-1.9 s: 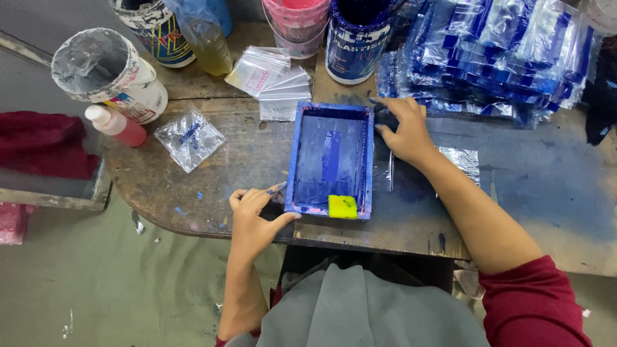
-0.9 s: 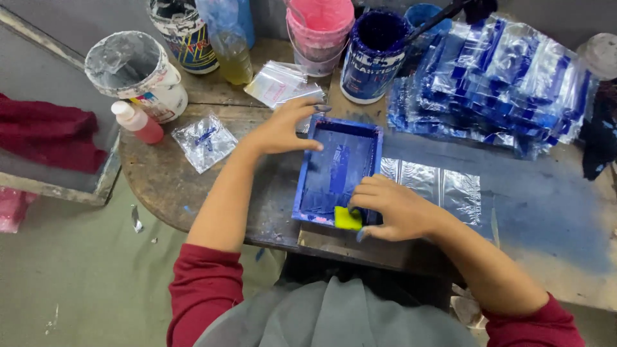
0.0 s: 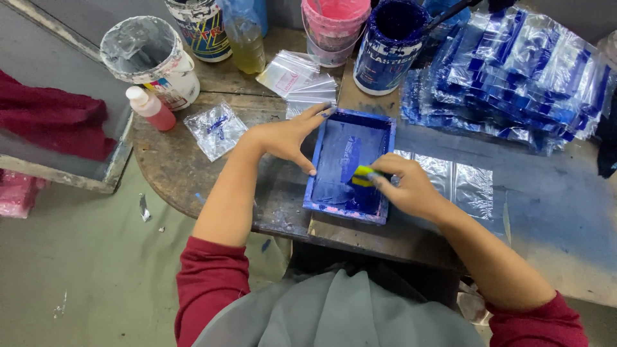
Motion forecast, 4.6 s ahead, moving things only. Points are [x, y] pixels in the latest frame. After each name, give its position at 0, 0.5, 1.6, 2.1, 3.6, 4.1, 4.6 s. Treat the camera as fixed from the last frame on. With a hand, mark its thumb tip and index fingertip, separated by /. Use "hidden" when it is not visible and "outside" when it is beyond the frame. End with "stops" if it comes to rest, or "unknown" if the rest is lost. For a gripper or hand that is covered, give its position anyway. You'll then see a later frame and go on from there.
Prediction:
yellow squeegee: [363, 175] [365, 133] [356, 145] [349, 173] [351, 201] [361, 134] [346, 196]
left hand: [318, 177]/[336, 104] [321, 155]/[328, 103] [343, 120]/[349, 118] [344, 121]/[344, 121] stops
right hand: [373, 177]/[365, 180] [377, 137]/[371, 131] [367, 149]/[361, 145] [363, 175]/[352, 173] [362, 209]/[357, 201] [370, 140]/[365, 134] [357, 202]/[356, 200]

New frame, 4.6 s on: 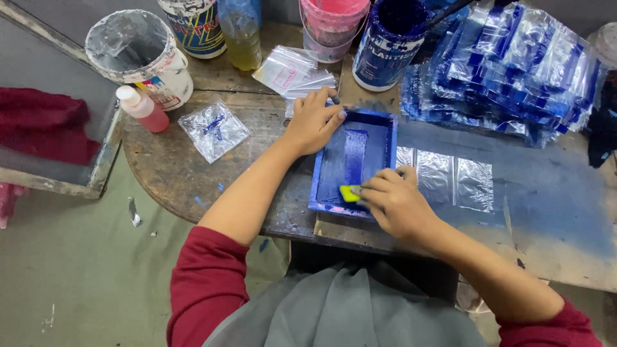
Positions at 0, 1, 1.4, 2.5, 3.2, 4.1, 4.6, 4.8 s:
yellow squeegee: [350, 194] [360, 140] [352, 172] [343, 161] [339, 119] [343, 136] [332, 139] [329, 173]
left hand: [346, 113]/[344, 117] [324, 180]/[348, 105] [325, 180]/[347, 105] [324, 181]/[345, 106] [326, 178]/[342, 106] [322, 178]/[337, 103] [325, 178]/[339, 101] [328, 179]/[343, 99]
right hand: [362, 200]/[360, 198] [372, 143]/[365, 141] [370, 177]/[355, 172] [359, 165]/[347, 162] [349, 123]/[347, 123] [354, 140]/[346, 138] [346, 140]/[336, 139] [346, 173]/[332, 172]

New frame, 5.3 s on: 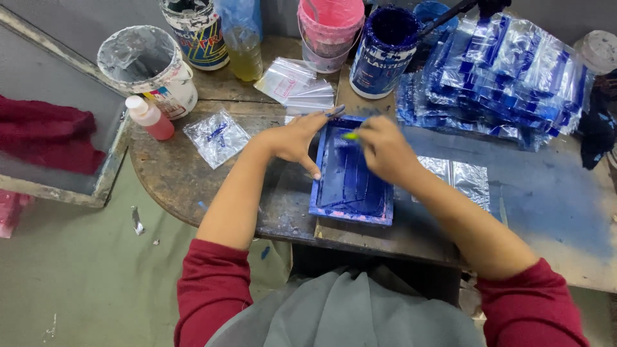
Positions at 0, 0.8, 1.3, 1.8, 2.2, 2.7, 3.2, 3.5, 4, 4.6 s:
yellow squeegee: [351, 137] [340, 206] [364, 129] [352, 204] [373, 137] [364, 187] [367, 152] [358, 135] [357, 212] [371, 137]
left hand: [325, 183]/[339, 107] [325, 183]/[337, 109] [327, 184]/[344, 114] [325, 184]/[342, 115] [325, 185]/[342, 116] stops
right hand: [363, 141]/[356, 139] [359, 206]/[344, 204] [376, 131]/[369, 131] [370, 207]/[357, 204] [387, 141]/[378, 137] [381, 194]/[370, 186] [381, 157]/[372, 157] [372, 135]/[364, 137] [377, 214]/[361, 208] [385, 138]/[380, 141]

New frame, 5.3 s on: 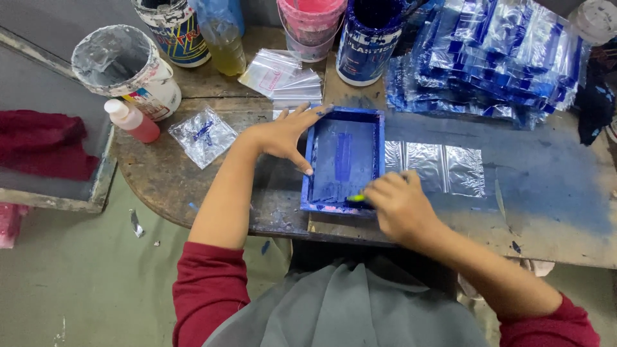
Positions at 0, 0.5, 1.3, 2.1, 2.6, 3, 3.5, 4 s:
yellow squeegee: [357, 199] [345, 117] [352, 151] [350, 202] [330, 116] [331, 190] [324, 119] [320, 199]
right hand: [376, 200]/[365, 195] [356, 117]/[354, 121] [369, 153]/[358, 150] [370, 205]/[356, 200] [340, 118]/[336, 121] [349, 191]/[335, 189] [334, 122]/[329, 121] [335, 196]/[322, 199]

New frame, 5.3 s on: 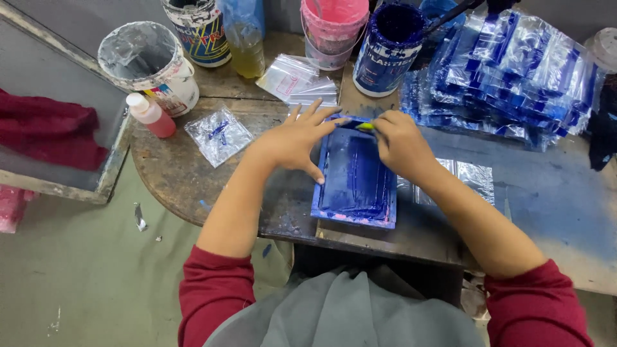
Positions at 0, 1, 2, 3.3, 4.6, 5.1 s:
blue screen printing frame: [355, 171] [357, 170] [359, 172] [349, 165] [319, 129] [347, 160]
yellow squeegee: [365, 126] [368, 152] [435, 213] stops
strip of clear plastic bags: [418, 189] [418, 189] [418, 189] [438, 180] [423, 175] [427, 178]
left hand: [325, 189]/[344, 122] [326, 186]/[325, 130] [329, 164]/[315, 127] [327, 140]/[311, 152] [282, 117]/[273, 131] [323, 137]/[304, 150]
right hand: [378, 131]/[371, 129] [382, 154]/[373, 153] [402, 210]/[394, 191] [442, 167]/[429, 144] [468, 158]/[467, 146] [454, 154]/[448, 140]

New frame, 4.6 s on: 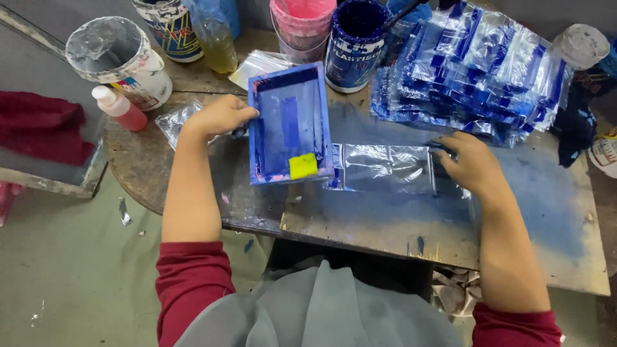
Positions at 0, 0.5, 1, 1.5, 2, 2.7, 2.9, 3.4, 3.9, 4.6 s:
blue screen printing frame: [290, 123] [316, 154] [374, 163] [390, 167] [388, 164] [381, 163] [380, 162] [382, 162] [381, 163] [376, 168]
left hand: [253, 111]/[244, 125] [292, 131]/[275, 144] [348, 137]/[323, 150] [318, 132]/[306, 126] [326, 147]/[316, 112] stops
right hand: [438, 153]/[437, 142] [421, 150]/[415, 136] [418, 152]/[419, 129] [424, 157]/[432, 137] [421, 154]/[430, 135] [412, 152]/[421, 134] [411, 152]/[419, 135] [415, 152]/[420, 134] [411, 154]/[418, 137] [408, 158]/[416, 140]

